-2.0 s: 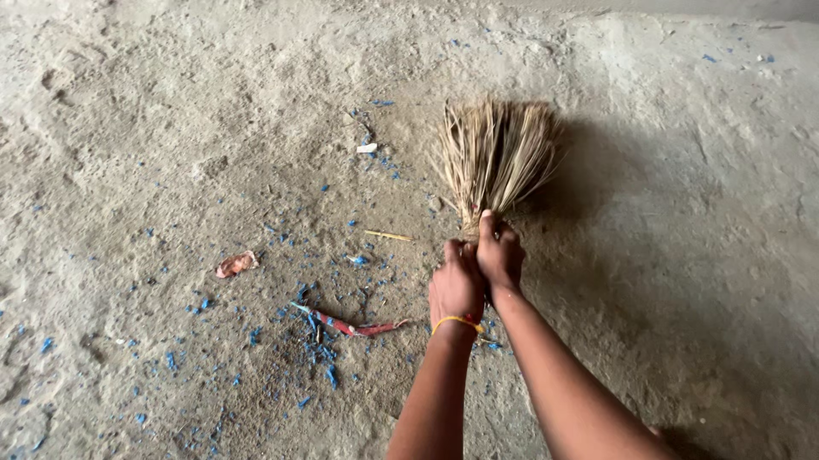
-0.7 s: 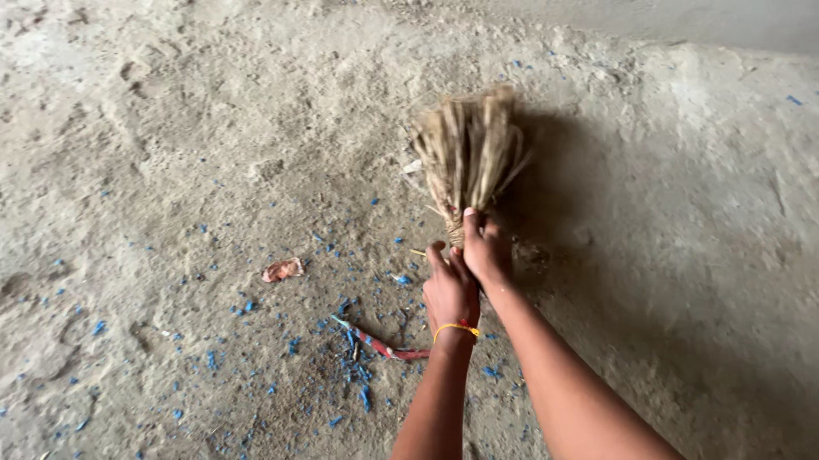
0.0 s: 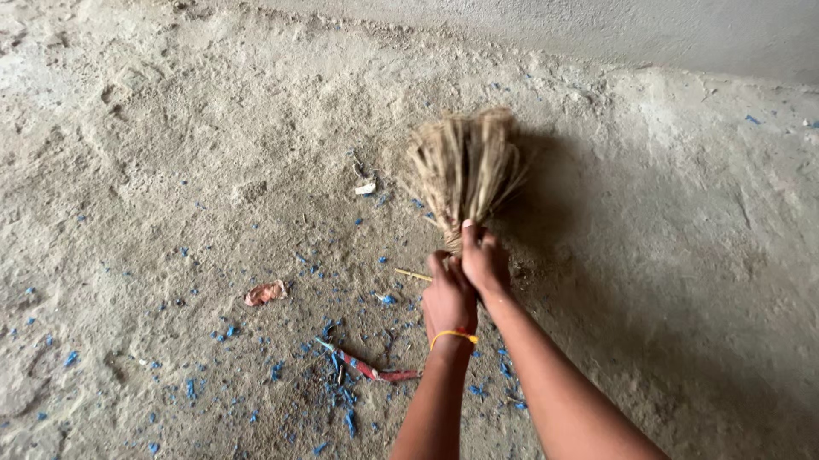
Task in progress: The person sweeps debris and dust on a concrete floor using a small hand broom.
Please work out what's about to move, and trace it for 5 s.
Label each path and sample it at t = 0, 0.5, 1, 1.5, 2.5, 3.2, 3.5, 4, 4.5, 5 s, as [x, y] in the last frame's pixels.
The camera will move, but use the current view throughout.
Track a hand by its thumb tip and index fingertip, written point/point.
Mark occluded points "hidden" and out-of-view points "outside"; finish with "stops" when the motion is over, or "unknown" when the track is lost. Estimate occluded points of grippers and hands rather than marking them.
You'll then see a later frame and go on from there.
small straw hand broom: [463, 194] [398, 185] [463, 199] [443, 207] [522, 231] [594, 289] [601, 298] [625, 309] [716, 361] [624, 354]
left hand: [453, 260]/[450, 261] [408, 260]/[402, 257] [446, 263]/[443, 263] [435, 290]/[428, 275] [513, 313]/[500, 305] [578, 368]/[562, 364] [596, 389]/[580, 389] [616, 398]/[602, 407] [691, 431]/[662, 418] [613, 458]/[591, 449]
right hand: [469, 222]/[465, 252] [414, 216]/[420, 228] [466, 228]/[466, 244] [453, 243]/[454, 256] [524, 261]/[520, 274] [579, 307]/[574, 326] [588, 317]/[576, 334] [618, 326]/[586, 357] [702, 387]/[663, 406] [605, 375]/[583, 396]

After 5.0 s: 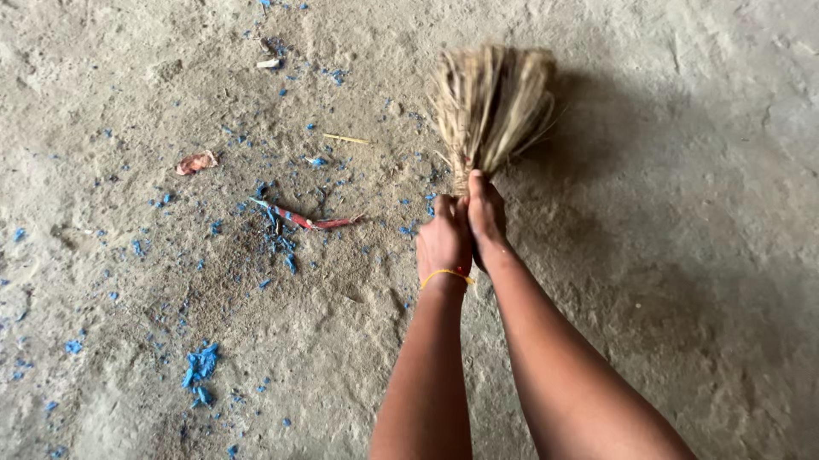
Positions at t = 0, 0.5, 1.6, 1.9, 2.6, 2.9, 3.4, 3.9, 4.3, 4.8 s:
small straw hand broom: [481, 138] [496, 141] [441, 137] [408, 133] [398, 123] [432, 110] [444, 125] [432, 121] [475, 131] [400, 109]
left hand: [461, 200]/[455, 209] [477, 190]/[469, 204] [425, 197]/[419, 205] [398, 198]/[392, 204] [396, 185]/[392, 201] [424, 177]/[418, 186] [424, 179]/[420, 193] [425, 184]/[420, 193] [454, 177]/[448, 191] [412, 177]/[408, 186]
right hand: [477, 170]/[463, 193] [493, 165]/[476, 188] [440, 169]/[429, 189] [409, 171]/[404, 185] [405, 156]/[399, 183] [435, 148]/[426, 178] [443, 157]/[430, 178] [439, 161]/[430, 183] [473, 159]/[463, 179] [418, 150]/[416, 172]

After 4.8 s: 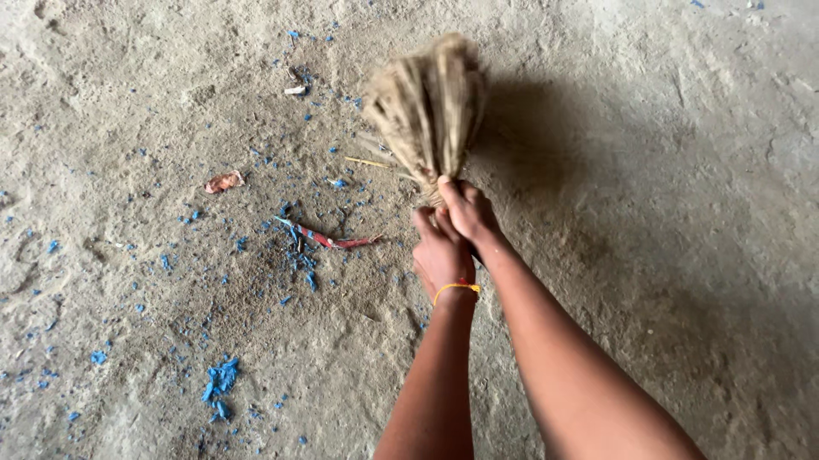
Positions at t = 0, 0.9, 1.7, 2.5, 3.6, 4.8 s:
small straw hand broom: [431, 141] [433, 144] [409, 150] [451, 168] [493, 197] [438, 184]
left hand: [443, 209]/[438, 216] [438, 210]/[430, 218] [406, 215]/[403, 223] [438, 227]/[430, 230] [461, 270]/[453, 267] [419, 265]/[418, 264]
right hand: [446, 179]/[443, 199] [444, 180]/[439, 198] [414, 186]/[418, 201] [447, 199]/[444, 212] [477, 234]/[467, 242] [434, 229]/[441, 235]

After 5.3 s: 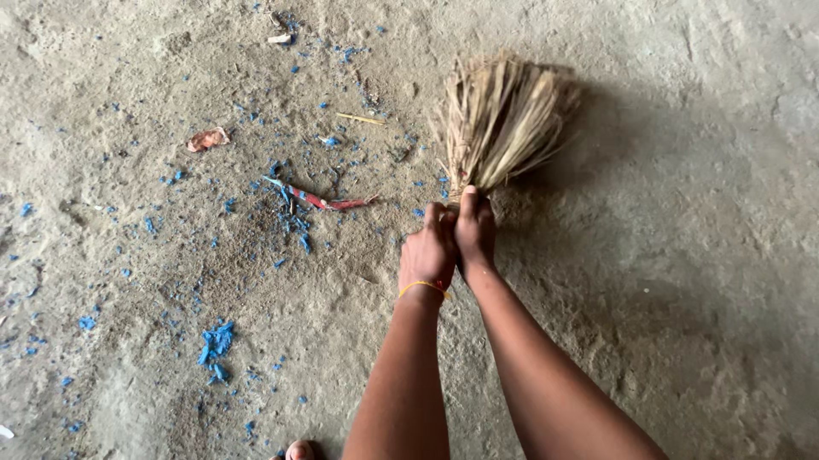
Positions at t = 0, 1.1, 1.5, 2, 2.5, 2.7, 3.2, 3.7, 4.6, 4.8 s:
small straw hand broom: [488, 152] [484, 160] [463, 127] [460, 119] [476, 131] [494, 135] [544, 190] [517, 176] [474, 171] [527, 181]
left hand: [449, 212]/[444, 211] [439, 228]/[437, 227] [405, 186]/[417, 203] [400, 182]/[401, 188] [421, 179]/[425, 193] [461, 196]/[458, 205] [495, 243]/[492, 253] [488, 248]/[481, 252] [452, 248]/[445, 248] [492, 255]/[484, 254]
right hand: [470, 187]/[458, 200] [460, 199]/[456, 204] [440, 159]/[437, 182] [436, 154]/[428, 176] [453, 157]/[448, 180] [484, 168]/[466, 188] [522, 218]/[508, 226] [507, 216]/[500, 220] [468, 216]/[469, 219] [515, 227]/[508, 222]

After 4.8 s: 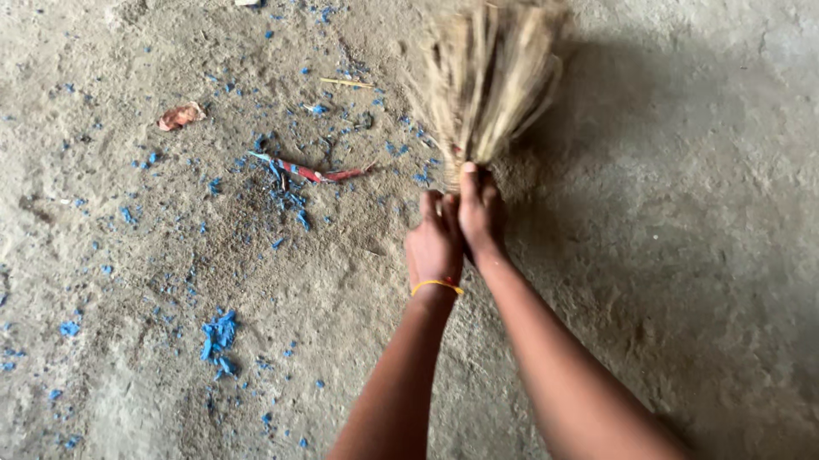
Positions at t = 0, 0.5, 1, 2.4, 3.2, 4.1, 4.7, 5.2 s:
small straw hand broom: [480, 118] [446, 123] [458, 114] [401, 62] [422, 47] [411, 42] [430, 47] [390, 42]
left hand: [449, 198]/[442, 201] [421, 200]/[416, 205] [436, 192]/[429, 195] [391, 130]/[389, 144] [379, 112]/[386, 132] [396, 105]/[392, 116] [437, 105]/[411, 131] [395, 124]/[398, 147]
right hand: [472, 169]/[466, 168] [438, 169]/[446, 177] [454, 160]/[453, 170] [405, 100]/[409, 120] [406, 84]/[416, 109] [404, 78]/[394, 111] [433, 73]/[432, 113] [395, 81]/[388, 115]

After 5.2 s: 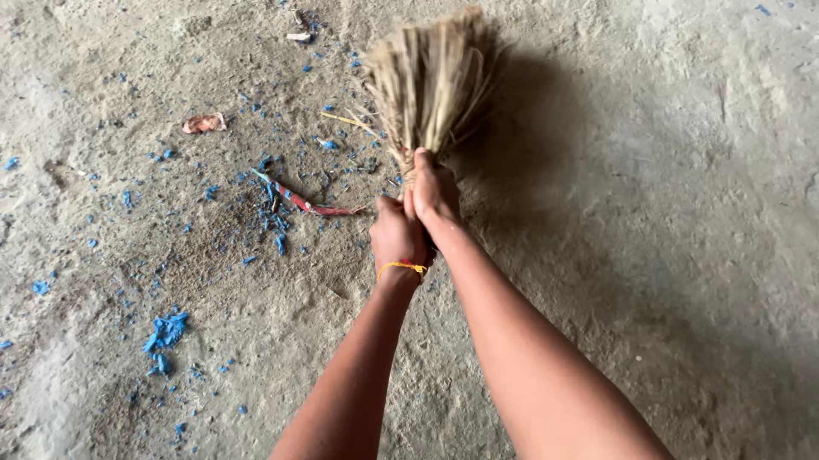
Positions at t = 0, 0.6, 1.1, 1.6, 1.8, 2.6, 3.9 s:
small straw hand broom: [425, 115] [441, 122] [445, 110] [463, 128] [424, 122] [505, 127] [483, 102]
left hand: [404, 192]/[405, 213] [409, 190]/[412, 214] [417, 182]/[403, 199] [423, 189]/[415, 203] [415, 193]/[402, 203] [474, 177]/[453, 194] [433, 160]/[432, 181]
right hand: [425, 150]/[411, 180] [437, 151]/[418, 179] [441, 145]/[423, 177] [452, 160]/[436, 183] [423, 156]/[413, 180] [490, 159]/[477, 178] [468, 140]/[446, 164]

